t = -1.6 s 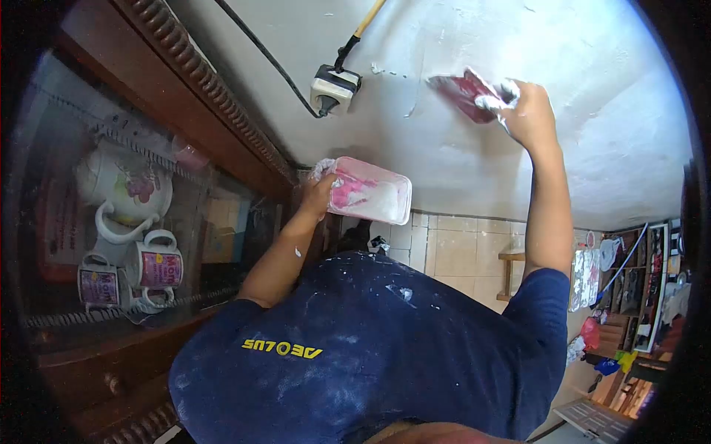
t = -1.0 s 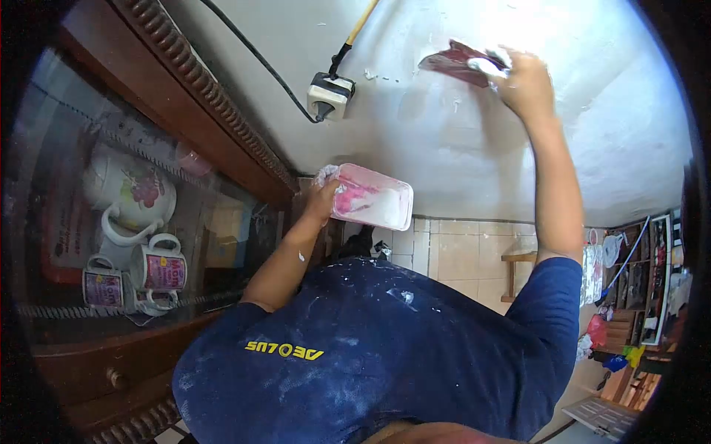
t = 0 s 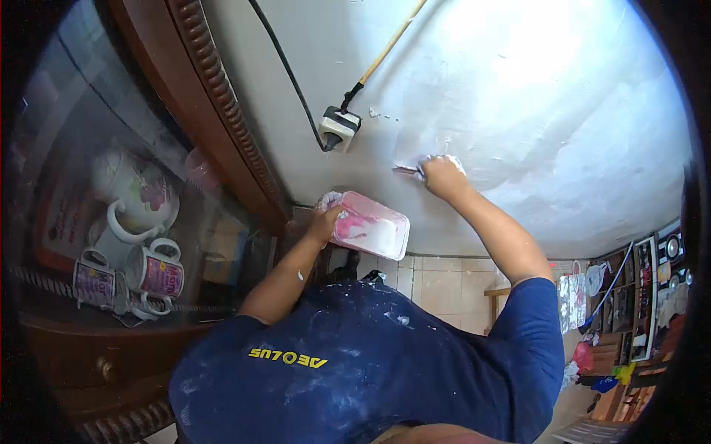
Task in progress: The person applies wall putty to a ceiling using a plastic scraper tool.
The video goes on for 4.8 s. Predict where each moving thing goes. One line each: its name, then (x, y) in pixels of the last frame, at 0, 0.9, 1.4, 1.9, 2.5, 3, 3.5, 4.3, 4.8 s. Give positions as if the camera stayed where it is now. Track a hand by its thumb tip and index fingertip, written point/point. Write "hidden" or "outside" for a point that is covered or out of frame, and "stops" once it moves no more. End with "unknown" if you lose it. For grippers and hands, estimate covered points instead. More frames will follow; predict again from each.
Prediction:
pink plastic putty tub: (370, 225) (374, 229) (372, 230) (370, 229) (373, 227) (378, 224) (382, 217) stops
red plastic scraper: (409, 171) (446, 75) (412, 195) (492, 49) (547, 28) (478, 109) (443, 196) (420, 227) (430, 231)
left hand: (340, 209)/(346, 202) (343, 208)/(349, 197) (341, 208)/(348, 200) (340, 208)/(347, 199) (339, 204)/(348, 195) (341, 199)/(350, 191) stops
right hand: (430, 167)/(431, 166) (468, 79)/(479, 70) (428, 195)/(433, 189) (519, 77)/(526, 54) (562, 33)/(575, 24) (504, 112)/(511, 103) (462, 201)/(474, 201) (423, 247)/(434, 245) (447, 241)/(446, 233)

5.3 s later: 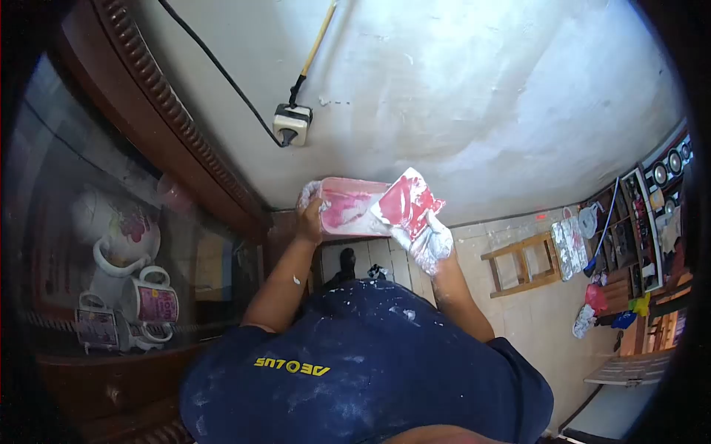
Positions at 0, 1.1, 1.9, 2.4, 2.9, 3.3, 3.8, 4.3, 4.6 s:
pink plastic putty tub: (358, 208) (344, 196) (348, 192) (349, 196) (337, 192) (339, 190) (349, 187) (351, 196) (352, 207)
red plastic scraper: (408, 204) (387, 175) (401, 146) (368, 184) (372, 177) (386, 181) (392, 159) (387, 108) (367, 135)
left hand: (321, 200)/(324, 187) (305, 190)/(311, 178) (304, 186)/(312, 175) (315, 195)/(314, 191) (301, 193)/(301, 180) (302, 186)/(306, 175) (311, 181)/(315, 173) (313, 195)/(316, 185) (314, 204)/(322, 196)
right hand: (433, 207)/(409, 200) (410, 184)/(411, 163) (439, 161)/(430, 150) (397, 188)/(393, 174) (390, 183)/(392, 172) (405, 183)/(408, 174) (411, 158)/(411, 159) (412, 108)/(412, 98) (398, 139)/(390, 121)

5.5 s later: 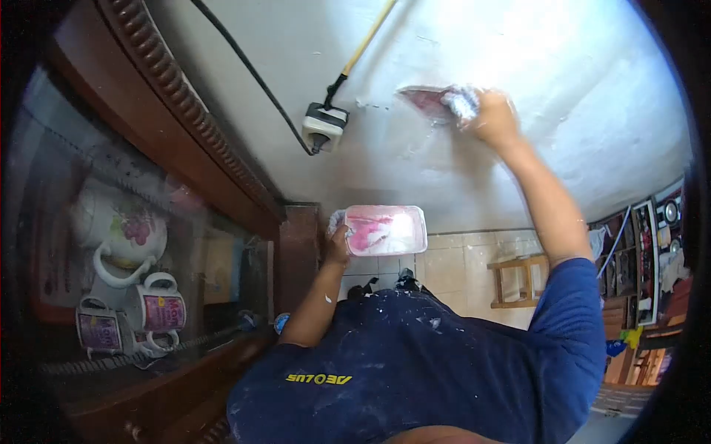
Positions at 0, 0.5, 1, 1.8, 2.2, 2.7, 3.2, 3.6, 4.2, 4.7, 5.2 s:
red plastic scraper: (429, 103) (405, 132) (401, 151) (453, 48) (425, 110) (431, 92) (450, 105) (489, 28) (454, 81) (435, 131) outside
right hand: (464, 110)/(463, 88) (438, 142)/(435, 121) (437, 159)/(433, 135) (498, 59)/(496, 38) (464, 110)/(456, 89) (474, 94)/(464, 67) (476, 105)/(479, 92) (521, 33)/(523, 25) (490, 88)/(490, 68) (467, 133)/(464, 116) outside

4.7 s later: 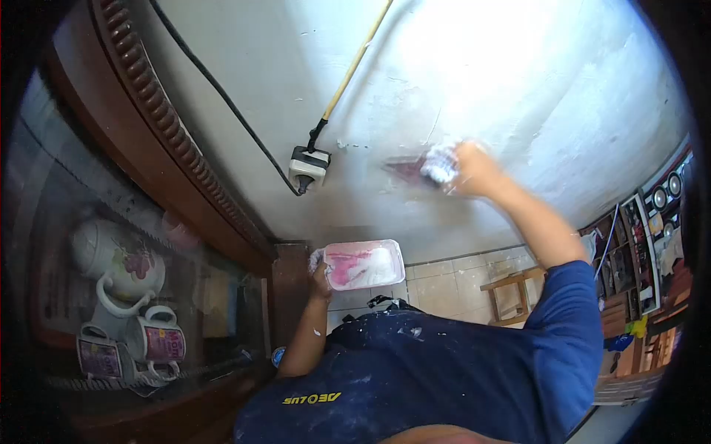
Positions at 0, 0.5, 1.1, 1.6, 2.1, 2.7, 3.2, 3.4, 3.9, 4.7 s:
pink plastic putty tub: (363, 265) (365, 262) (365, 265) (364, 261) (362, 256) (363, 258) (360, 256) (360, 256) (360, 259) (359, 246)
red plastic scraper: (410, 170) outside (376, 204) (461, 57) (432, 233) (400, 239) (397, 243) (390, 254) (390, 269) (416, 265)
left hand: (326, 260)/(331, 249) (327, 259)/(332, 248) (327, 261)/(332, 252) (325, 259)/(329, 245) (320, 252)/(323, 241) (319, 252)/(322, 239) (320, 252)/(327, 237) (324, 256)/(323, 242) (321, 256)/(319, 241) (319, 250)/(322, 233)
right hand: (441, 170)/(439, 152) (522, 8)/outside (398, 207)/(395, 204) (487, 75)/(492, 53) (437, 235)/(427, 236) (429, 254)/(427, 237) (415, 258)/(415, 249) (416, 267)/(415, 254) (423, 258)/(413, 261) (433, 254)/(430, 247)

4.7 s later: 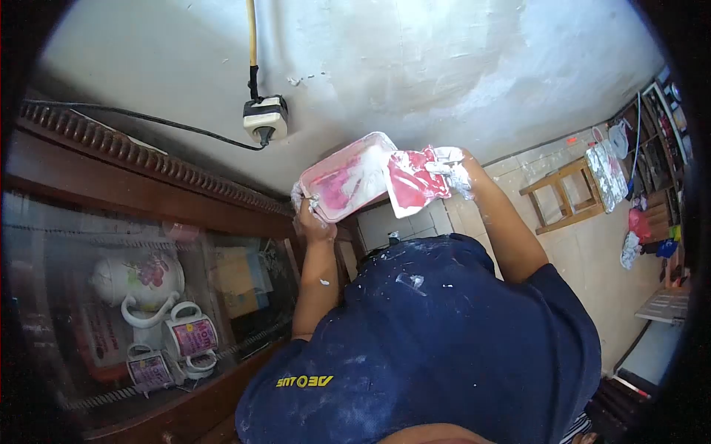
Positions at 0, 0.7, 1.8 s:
pink plastic putty tub: (350, 176) (348, 175) (330, 170)
red plastic scraper: (416, 181) outside (377, 159)
left hand: (310, 193)/(309, 176) (299, 195)/(308, 174) (282, 191)/(294, 171)
right hand: (430, 165)/(426, 157) outside (423, 177)/(419, 163)

